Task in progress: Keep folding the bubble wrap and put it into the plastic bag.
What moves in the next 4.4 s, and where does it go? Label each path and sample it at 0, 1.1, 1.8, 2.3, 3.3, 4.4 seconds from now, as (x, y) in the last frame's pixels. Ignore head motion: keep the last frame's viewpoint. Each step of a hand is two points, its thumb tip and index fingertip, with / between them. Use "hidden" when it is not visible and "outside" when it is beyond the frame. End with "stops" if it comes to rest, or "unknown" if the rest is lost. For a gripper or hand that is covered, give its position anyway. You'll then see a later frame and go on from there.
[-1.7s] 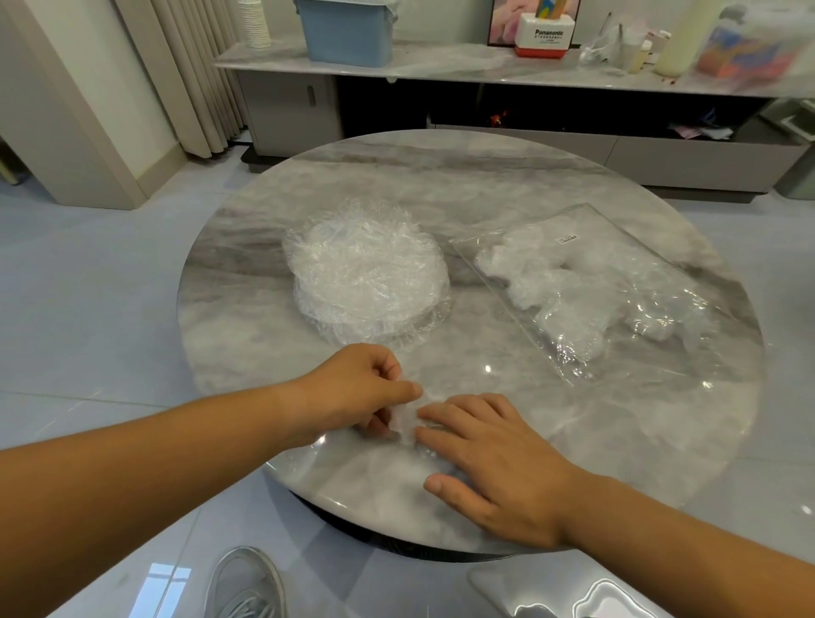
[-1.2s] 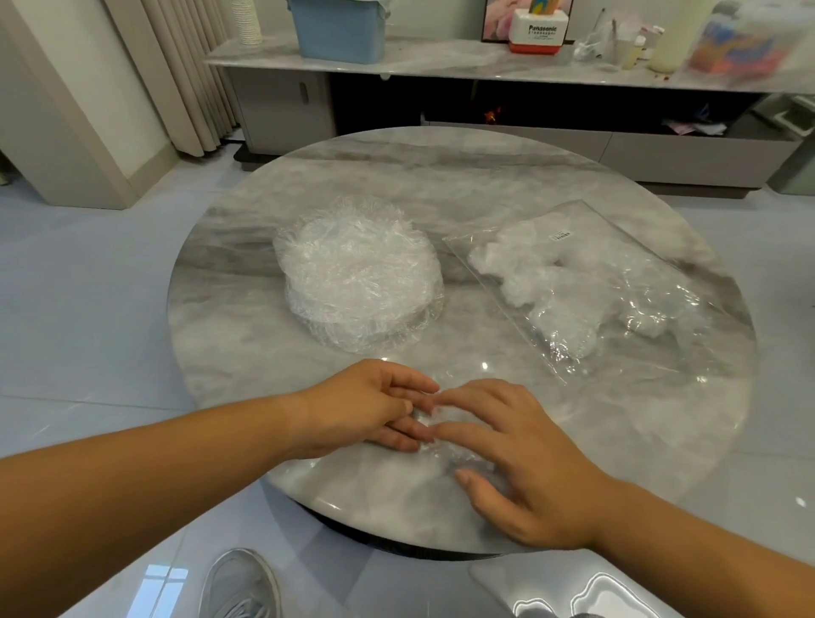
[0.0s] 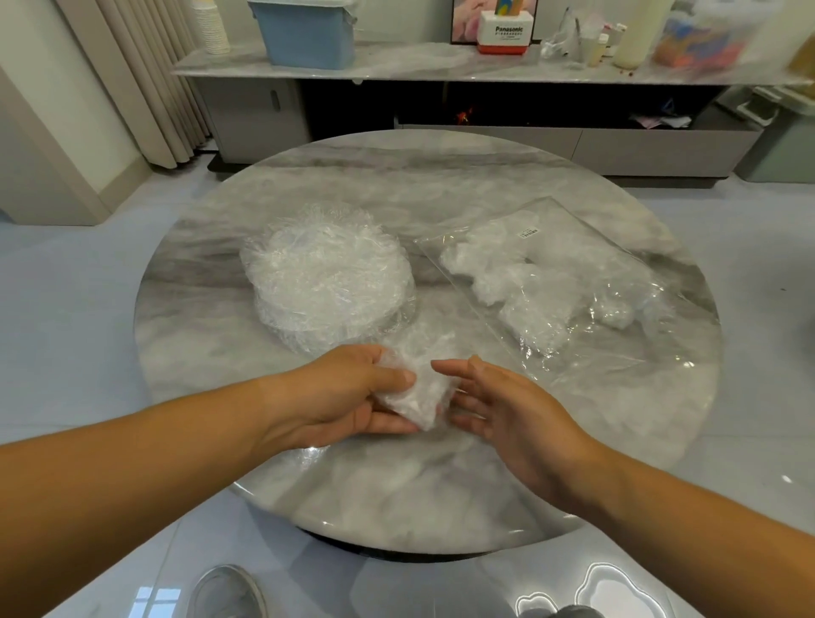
clear crinkled plastic wrap: (420, 378) (398, 403) (542, 336) (707, 331) (640, 298) hidden
transparent plastic bag: (550, 283) (550, 283) (550, 283) (576, 270) (573, 263) (524, 258)
left hand: (415, 384)/(429, 370) (415, 393)/(424, 390) (555, 322)/(543, 308) (635, 370)/(613, 332) (645, 378)/(600, 362) (544, 369)/(527, 308)
right hand: (469, 364)/(429, 367) (434, 476)/(421, 391) (612, 305)/(563, 338) (792, 287)/(706, 336) (715, 268)/(645, 292) (611, 227)/(552, 260)

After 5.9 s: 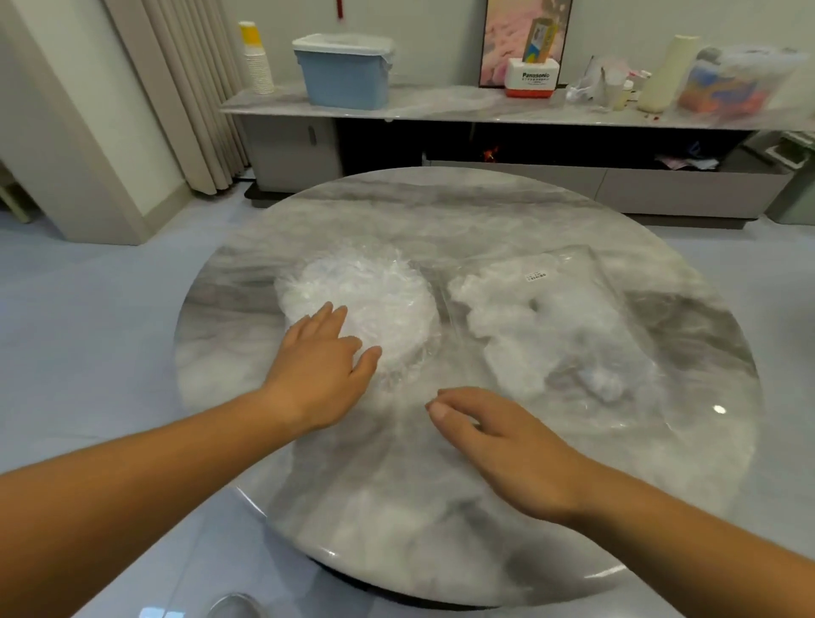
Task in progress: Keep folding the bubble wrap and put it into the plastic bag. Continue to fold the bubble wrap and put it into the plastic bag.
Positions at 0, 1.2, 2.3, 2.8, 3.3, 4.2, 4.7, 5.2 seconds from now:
clear crinkled plastic wrap: hidden (358, 321) (423, 420) (443, 423) (412, 449) (406, 449) (438, 454) (441, 463)
left hand: (377, 344)/(368, 351) (375, 355)/(364, 306) (405, 430)/(395, 395) (414, 438)/(390, 366) (411, 450)/(384, 371) (420, 427)/(402, 428) (397, 453)/(449, 439) (448, 446)/(430, 411)
right hand: (435, 398)/(425, 430) (449, 422)/(441, 406) (465, 446)/(451, 451) (456, 366)/(464, 357) (432, 452)/(424, 449) (424, 517)/(416, 485) (450, 517)/(417, 469) (467, 525)/(456, 499)

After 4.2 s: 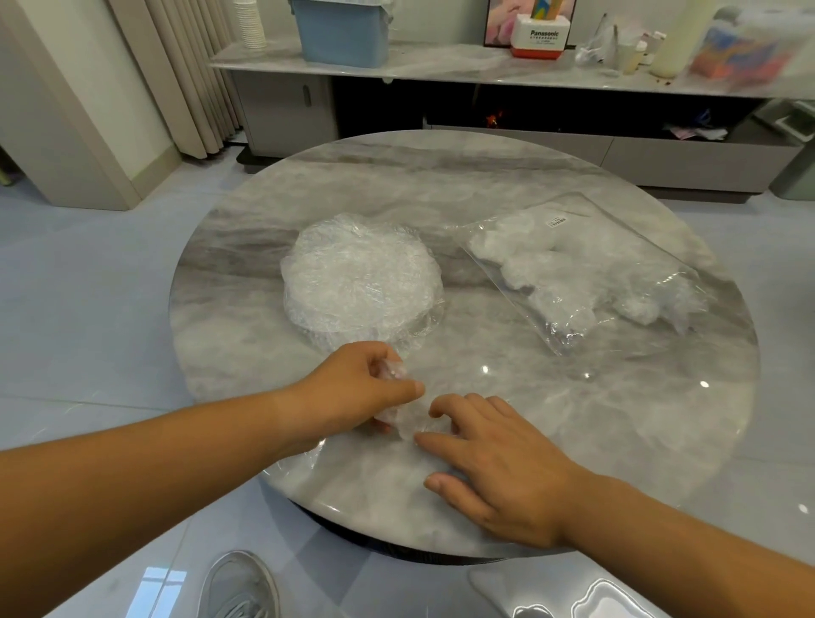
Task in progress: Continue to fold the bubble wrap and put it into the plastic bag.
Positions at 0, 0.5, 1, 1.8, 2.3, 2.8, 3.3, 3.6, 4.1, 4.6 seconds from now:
clear crinkled plastic wrap: (410, 410) (442, 414) (444, 424) (472, 384) (453, 404) (453, 389) (543, 340) (710, 307) (696, 307) (619, 269)
transparent plastic bag: (579, 270) (579, 270) (579, 270) (579, 270) (579, 270) (579, 270) (579, 270) (579, 270) (592, 258) (574, 260)
left hand: (424, 388)/(405, 389) (401, 414)/(453, 401) (451, 407)/(433, 374) (463, 395)/(473, 386) (455, 355)/(486, 405) (452, 394)/(459, 368) (553, 324)/(546, 310) (627, 313)/(625, 331) (652, 356)/(624, 300) (659, 361)/(628, 291)
right hand: (428, 474)/(418, 445) (454, 474)/(422, 428) (470, 482)/(459, 458) (524, 357)/(478, 373) (489, 463)/(470, 418) (510, 392)/(480, 375) (614, 311)/(564, 341) (814, 274)/(725, 309) (785, 289)/(699, 313) (719, 238)/(620, 269)

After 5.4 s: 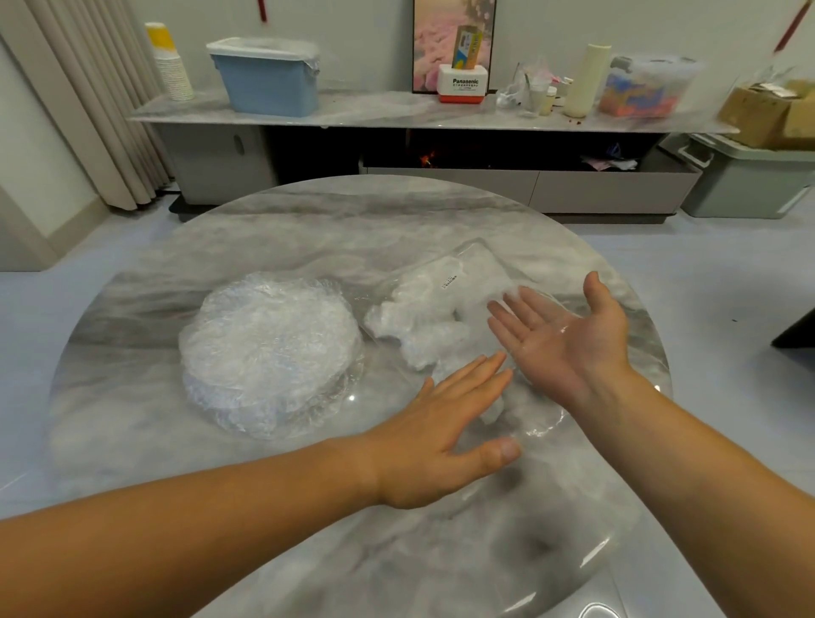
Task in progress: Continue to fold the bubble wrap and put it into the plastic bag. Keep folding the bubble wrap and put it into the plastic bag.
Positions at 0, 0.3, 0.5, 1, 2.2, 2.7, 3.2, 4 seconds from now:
clear crinkled plastic wrap: hidden hidden hidden hidden hidden hidden (259, 365) (289, 400)
left hand: (517, 444)/(512, 363) (514, 441)/(510, 368) (504, 450)/(505, 385) (328, 375)/(322, 357) (264, 430)/(283, 380) (293, 416)/(294, 368) (282, 413)/(281, 357) (282, 505)/(305, 432)
right hand: (583, 272)/(512, 295) (585, 279)/(515, 296) (581, 313)/(540, 337) (437, 359)/(419, 396) (356, 439)/(373, 468) (360, 455)/(367, 484) (358, 452)/(361, 481) (335, 499)/(332, 466)

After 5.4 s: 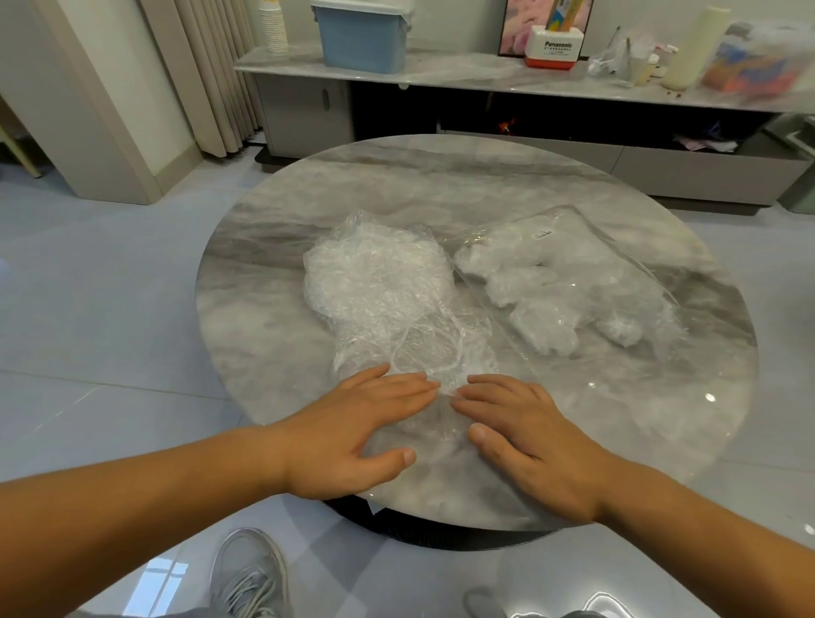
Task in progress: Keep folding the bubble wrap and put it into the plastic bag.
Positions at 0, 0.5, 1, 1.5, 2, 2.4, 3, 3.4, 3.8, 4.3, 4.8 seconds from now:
clear crinkled plastic wrap: (433, 354) (444, 377) (455, 395) (468, 395) (453, 401) (452, 408) (436, 446) (434, 445) (435, 449) (481, 449) (488, 436)
clear crinkled plastic wrap: (376, 350) (358, 353) (321, 358) (333, 356) stops
left hand: (415, 446)/(439, 384) (401, 413)/(380, 335) (421, 420)/(416, 373) (451, 397)/(399, 404) (445, 402)/(420, 343) (445, 410)/(419, 337) (453, 426)/(432, 384) (428, 439)/(392, 418) (447, 429)/(426, 423) (453, 447)/(479, 416) (485, 426)/(471, 388)
right hand: (477, 427)/(441, 399) (506, 425)/(490, 445) (503, 445)/(477, 447) (508, 414)/(508, 431) (478, 423)/(473, 416) (456, 371)/(461, 339) (464, 485)/(458, 475) (460, 501)/(443, 448) (458, 511)/(451, 471) (500, 510)/(477, 466) (498, 511)/(482, 481)

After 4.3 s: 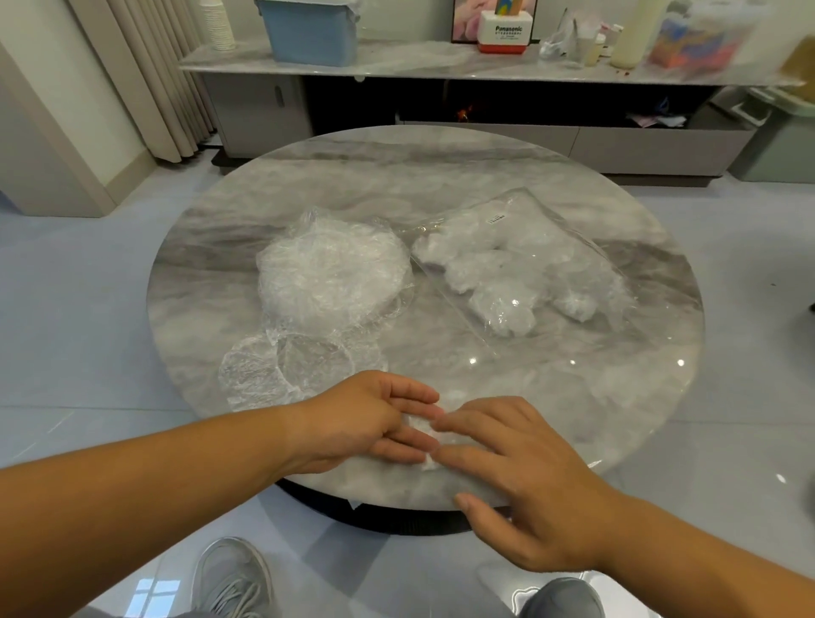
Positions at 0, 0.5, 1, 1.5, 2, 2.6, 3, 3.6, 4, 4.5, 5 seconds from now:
clear crinkled plastic wrap: (439, 433) (448, 420) (440, 382) (450, 395) (439, 407) (513, 326) (647, 306) (594, 289) hidden hidden hidden
left hand: (413, 434)/(438, 401) (444, 411)/(430, 375) (437, 380)/(440, 371) (443, 412)/(464, 391) (445, 388)/(449, 377) (516, 314)/(508, 272) (582, 310)/(585, 315) (588, 329)/(558, 271) (591, 339)/(576, 278) (575, 355)/(565, 294) (561, 365)/(553, 301)
right hand: (458, 490)/(434, 450) (458, 491)/(444, 464) (491, 398)/(466, 388) (493, 368)/(452, 373) (468, 438)/(445, 389) (572, 302)/(528, 325) (740, 275)/(663, 309) (681, 257)/(602, 281) (697, 210)/(595, 231) (668, 197)/(583, 226) (667, 238)/(621, 261)

